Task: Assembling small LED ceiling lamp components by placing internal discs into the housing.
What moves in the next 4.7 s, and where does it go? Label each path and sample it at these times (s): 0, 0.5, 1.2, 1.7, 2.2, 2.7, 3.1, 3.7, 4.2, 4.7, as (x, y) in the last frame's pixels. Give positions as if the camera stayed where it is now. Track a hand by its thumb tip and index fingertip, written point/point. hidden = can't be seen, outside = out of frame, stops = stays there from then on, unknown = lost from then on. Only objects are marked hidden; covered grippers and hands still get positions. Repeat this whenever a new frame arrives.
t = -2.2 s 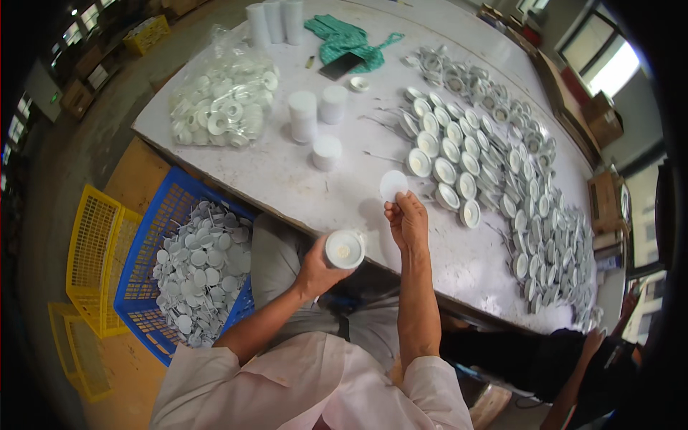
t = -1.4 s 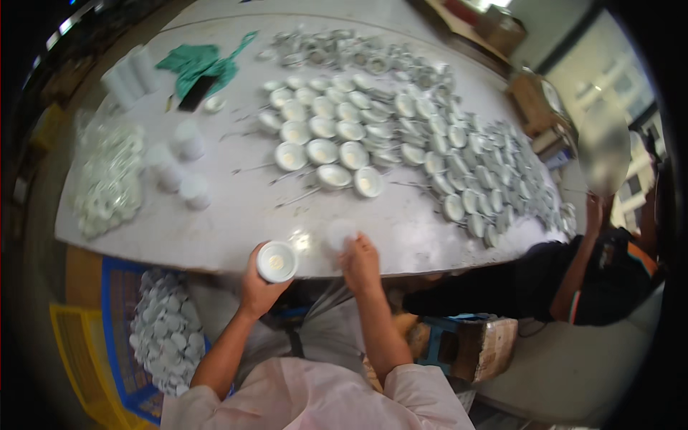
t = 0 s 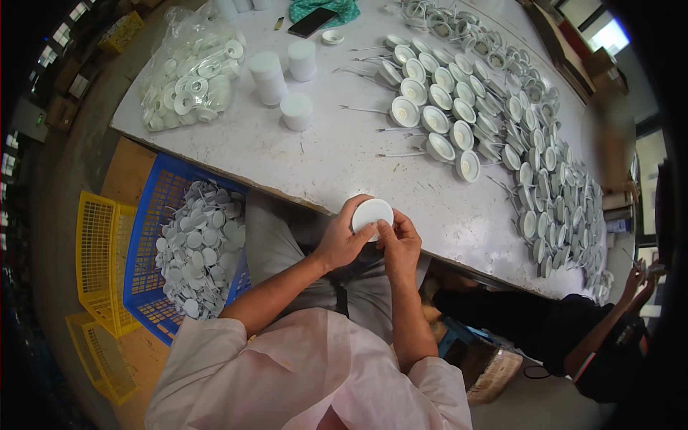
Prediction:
short stack of white diffuser discs: (297, 111) (297, 111) (297, 111) (304, 112) (319, 128) (326, 136) stops
white round lamp housing: (372, 219) (354, 215) (306, 208) (193, 243) hidden hidden hidden hidden hidden hidden
thin white diffuser disc: (372, 218) (354, 214) (306, 208) (192, 242) hidden hidden hidden hidden hidden hidden
white round lamp housing: hidden hidden hidden hidden hidden (506, 200) (507, 206) (419, 213) (330, 210) (311, 219)
left hand: (374, 227)/(368, 199) (357, 218)/(353, 195) (307, 210)/(296, 190) (198, 246)/(179, 242) (271, 219)/(267, 204) (300, 207)/(304, 198) (338, 225)/(344, 218) (400, 241)/(403, 192) (343, 233)/(332, 195) (326, 240)/(311, 202)
right hand: (380, 221)/(385, 210) (364, 215)/(370, 213) (334, 193)/(344, 179) (293, 133)/(319, 88) (316, 145)/(341, 102) (414, 204)/(448, 185) (495, 203)/(523, 211) (404, 228)/(451, 195) (364, 189)/(387, 162) (341, 131)/(352, 129)

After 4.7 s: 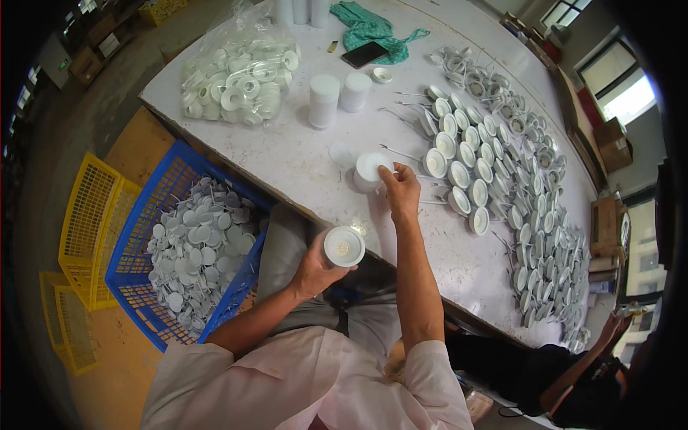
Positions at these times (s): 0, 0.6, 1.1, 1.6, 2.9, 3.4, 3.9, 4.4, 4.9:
white round lamp housing: (344, 246) (354, 253) (368, 243) (389, 242) (374, 249) (227, 227) hidden hidden hidden
thin white diffuser disc: (373, 167) (379, 167) (413, 196) (394, 244) (366, 247) (224, 225) hidden hidden hidden
white round lamp housing: hidden hidden hidden hidden (491, 266) (491, 266) (491, 266) (491, 261) (439, 272)
left hand: (347, 267)/(339, 229) (354, 271)/(347, 233) (364, 263)/(358, 225) (384, 264)/(379, 223) (369, 252)/(364, 227) (217, 221)/(219, 218) (200, 245)/(197, 237) (228, 246)/(225, 244) (372, 280)/(387, 247)
right hand: (378, 169)/(386, 169) (389, 167)/(390, 165) (418, 202)/(417, 195) (404, 241)/(402, 236) (379, 248)/(388, 246) (446, 290)/(453, 287) (463, 283)/(489, 280) (461, 261)/(493, 258) (391, 277)/(433, 250)

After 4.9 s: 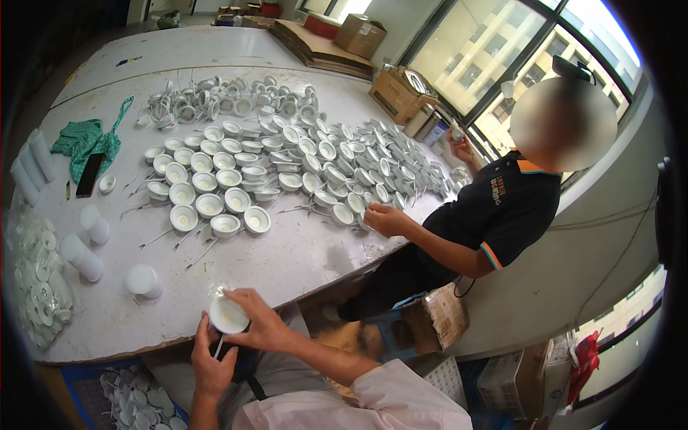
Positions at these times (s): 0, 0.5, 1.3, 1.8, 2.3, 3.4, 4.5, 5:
white round lamp housing: (229, 314) (180, 343) (150, 349) (161, 335) (176, 326) (189, 331) (170, 346) (165, 361)
thin white diffuser disc: hidden hidden (160, 267) (191, 271) (206, 309) (205, 322) (185, 336) (182, 353)
left hand: (226, 349)/(205, 319) (223, 345)/(188, 326) (193, 346)/(155, 330) (199, 338)/(163, 317) (212, 334)/(179, 304) (205, 331)/(189, 311) (177, 333)/(171, 324) (175, 350)/(167, 339)
right hand: (231, 334)/(229, 288) (210, 355)/(197, 311) (161, 264)/(170, 268) (199, 271)/(195, 273) (227, 310)/(208, 302) (219, 318)/(216, 300) (189, 317)/(189, 316) (180, 334)/(182, 329)

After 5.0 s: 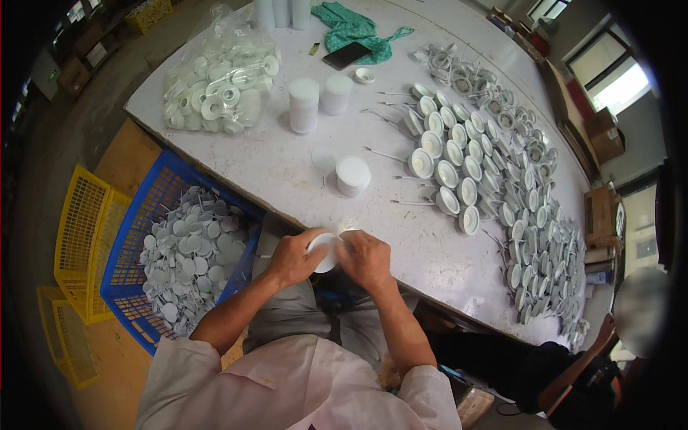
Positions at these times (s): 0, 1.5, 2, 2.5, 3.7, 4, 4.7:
white round lamp housing: hidden (483, 257) (428, 267) (349, 262) (328, 272) (330, 270) hidden
thin white diffuser disc: hidden hidden hidden hidden (366, 177) (382, 186) (386, 237)
left hand: (321, 245)/(322, 230) (343, 292)/(352, 284) (381, 293)/(396, 252) (349, 294)/(351, 244) (334, 295)/(328, 252) (335, 293)/(329, 251) unknown
right hand: (341, 239)/(346, 237) (470, 257)/(497, 258) (412, 280)/(450, 257) (352, 290)/(373, 246) (379, 174)/(376, 187) (390, 183)/(387, 193) (393, 249)/(394, 241)

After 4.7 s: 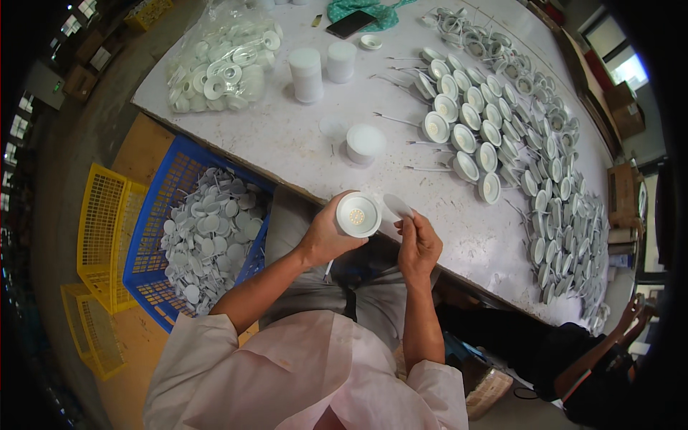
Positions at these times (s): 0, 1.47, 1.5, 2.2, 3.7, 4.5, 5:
white round lamp housing: hidden (362, 223) (362, 223) (216, 225) hidden hidden hidden
thin white diffuser disc: (398, 206) (362, 223) (362, 223) (216, 224) hidden hidden hidden
white round lamp housing: hidden hidden hidden (508, 235) (409, 238) (397, 237) (396, 238)
right hand: (405, 218)/(406, 210) (371, 247)/(366, 231) (370, 247)/(364, 231) (425, 244)/(434, 231) (389, 264)/(452, 222) (404, 222)/(405, 219) (407, 225)/(410, 219)

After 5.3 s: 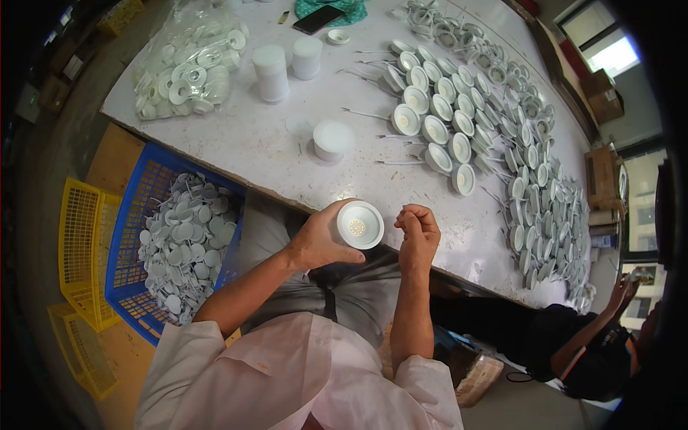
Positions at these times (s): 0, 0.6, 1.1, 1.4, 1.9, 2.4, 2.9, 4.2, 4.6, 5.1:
white round lamp housing: (360, 225) (310, 221) (359, 220) (386, 216) (421, 208) (414, 215) (408, 227) (389, 226) stops
thin white diffuser disc: hidden (336, 139) (425, 188) (467, 224) (456, 238) (453, 237) (418, 230) (394, 227) stops
left hand: (360, 260)/(358, 205) (316, 250)/(302, 201) (360, 248)/(359, 201) (396, 241)/(398, 210) (427, 231)/(425, 202) (416, 242)/(420, 205) (414, 246)/(410, 205) (392, 230)/(393, 205) stops
right hand: (402, 213)/(402, 204) (347, 134)/(358, 144) (435, 195)/(428, 195) (470, 229)/(465, 230) (461, 241)/(456, 241) (459, 246)/(453, 243) (427, 237)/(427, 224) (404, 227)/(408, 226) (404, 228)/(408, 224) (404, 232)/(409, 231)

